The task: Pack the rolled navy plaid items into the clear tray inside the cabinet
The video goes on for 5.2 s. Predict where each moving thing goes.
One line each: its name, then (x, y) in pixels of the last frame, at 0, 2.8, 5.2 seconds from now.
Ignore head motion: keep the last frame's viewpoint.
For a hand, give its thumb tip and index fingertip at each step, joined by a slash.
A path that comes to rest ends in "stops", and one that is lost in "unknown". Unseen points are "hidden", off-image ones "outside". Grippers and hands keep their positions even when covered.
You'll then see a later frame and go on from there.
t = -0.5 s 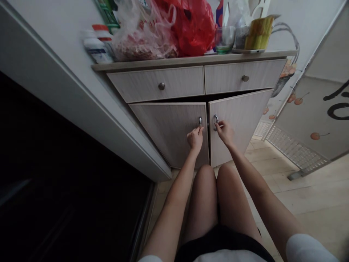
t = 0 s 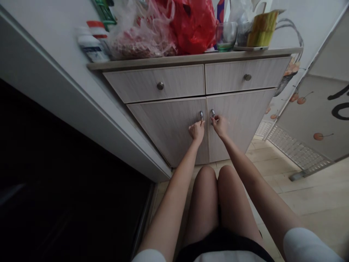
left cabinet door: (176, 130) (176, 130) (113, 168)
right cabinet door: (236, 125) (236, 127) (296, 143)
left hand: (204, 122)/(203, 124) (196, 117)/(201, 129) (123, 195)/(92, 200)

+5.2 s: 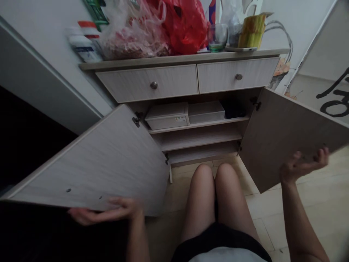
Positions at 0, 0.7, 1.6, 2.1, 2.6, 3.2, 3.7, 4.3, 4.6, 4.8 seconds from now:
clear plastic tray: (206, 112) (207, 112) (212, 144) (208, 158) stops
rolled navy umbrella: hidden hidden hidden hidden hidden (220, 111) (217, 111) (206, 150) stops
left hand: (116, 193)/(85, 198) (193, 116)/(196, 119) (193, 158)/(198, 156) (187, 167)/(187, 162) (186, 160)/(186, 154) stops
right hand: (288, 151)/(307, 144) (223, 113)/(222, 113) (239, 151)/(238, 152) (235, 161)/(233, 163) (231, 124)/(231, 124) (225, 119)/(227, 112) (223, 117)/(225, 115) (218, 151)/(216, 146) (215, 151)/(216, 144) (228, 118)/(229, 115)

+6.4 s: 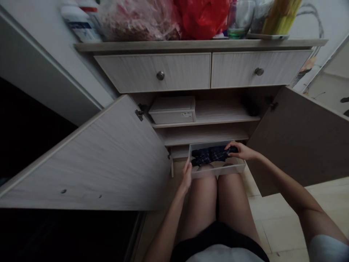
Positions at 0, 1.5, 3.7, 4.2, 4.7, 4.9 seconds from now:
white box sleeve: (173, 110) (173, 110) (172, 111) (177, 110) (181, 112) (182, 113)
rolled navy umbrella: (210, 151) (213, 149) (219, 149) stops
rolled navy plaid umbrella: (215, 156) (215, 157) (221, 158) (222, 157) stops
rolled dark patterned umbrella: (251, 106) (244, 109) (222, 167) stops
left hand: (191, 161)/(192, 155) (191, 161)/(191, 156) (156, 112)/(149, 114) (156, 112)/(158, 113) (159, 112)/(166, 118) (162, 115)/(165, 118)
right hand: (227, 155)/(225, 151) (249, 112)/(251, 111) (243, 155)/(236, 151) (244, 154)/(237, 151) stops

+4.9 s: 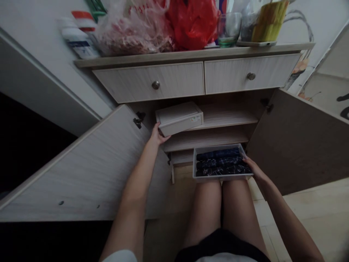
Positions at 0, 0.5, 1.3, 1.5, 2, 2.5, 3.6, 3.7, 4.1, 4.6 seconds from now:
clear plastic tray: (222, 162) (244, 155) (241, 143) (233, 143) (236, 143) hidden hidden hidden hidden hidden
white box sleeve: (179, 119) (174, 140) (185, 144) (193, 144) (203, 144) (206, 143) (206, 118) (206, 117) (205, 114) (205, 109)
rolled navy umbrella: (219, 154) (241, 145) (236, 134) (235, 134) hidden hidden hidden hidden hidden hidden
rolled navy plaid umbrella: (220, 162) (241, 154) (238, 141) (236, 142) hidden hidden hidden hidden hidden hidden
rolled dark patterned umbrella: (222, 171) (243, 163) (241, 150) (239, 149) hidden hidden hidden hidden hidden hidden
left hand: (160, 122)/(163, 124) (147, 151)/(152, 149) (156, 154)/(162, 152) (165, 153)/(169, 151) (175, 152)/(179, 150) (181, 151)/(184, 150) (194, 128)/(186, 120) (200, 135)/(197, 124) (202, 131)/(197, 120) (202, 122)/(197, 112)
right hand: (242, 158)/(238, 156) (267, 159)/(263, 154) (260, 139)/(256, 135) (251, 139)/(247, 136) (235, 135)/(231, 136) (235, 144)/(228, 137) (224, 117)/(228, 112) (215, 131)/(216, 121) (213, 128)/(214, 117) (210, 119)/(211, 111)

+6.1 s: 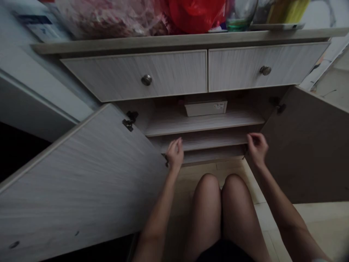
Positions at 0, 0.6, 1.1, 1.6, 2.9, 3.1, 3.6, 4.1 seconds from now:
left cabinet door: (88, 183) (88, 183) (119, 173) (163, 153) (170, 136) stops
right cabinet door: (305, 146) (305, 146) (299, 147) (269, 132) (245, 131) stops

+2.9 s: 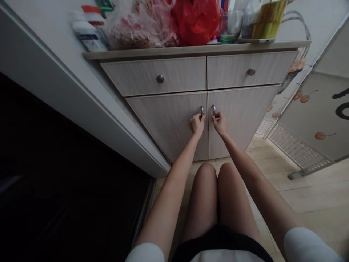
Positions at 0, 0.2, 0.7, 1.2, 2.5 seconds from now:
left hand: (204, 116)/(204, 117) (204, 115)/(204, 116) (204, 115)/(204, 115) (184, 122)/(186, 113) (206, 120)/(203, 119)
right hand: (212, 115)/(214, 117) (212, 114)/(213, 116) (211, 114)/(213, 115) (228, 116)/(228, 102) (212, 116)/(212, 118)

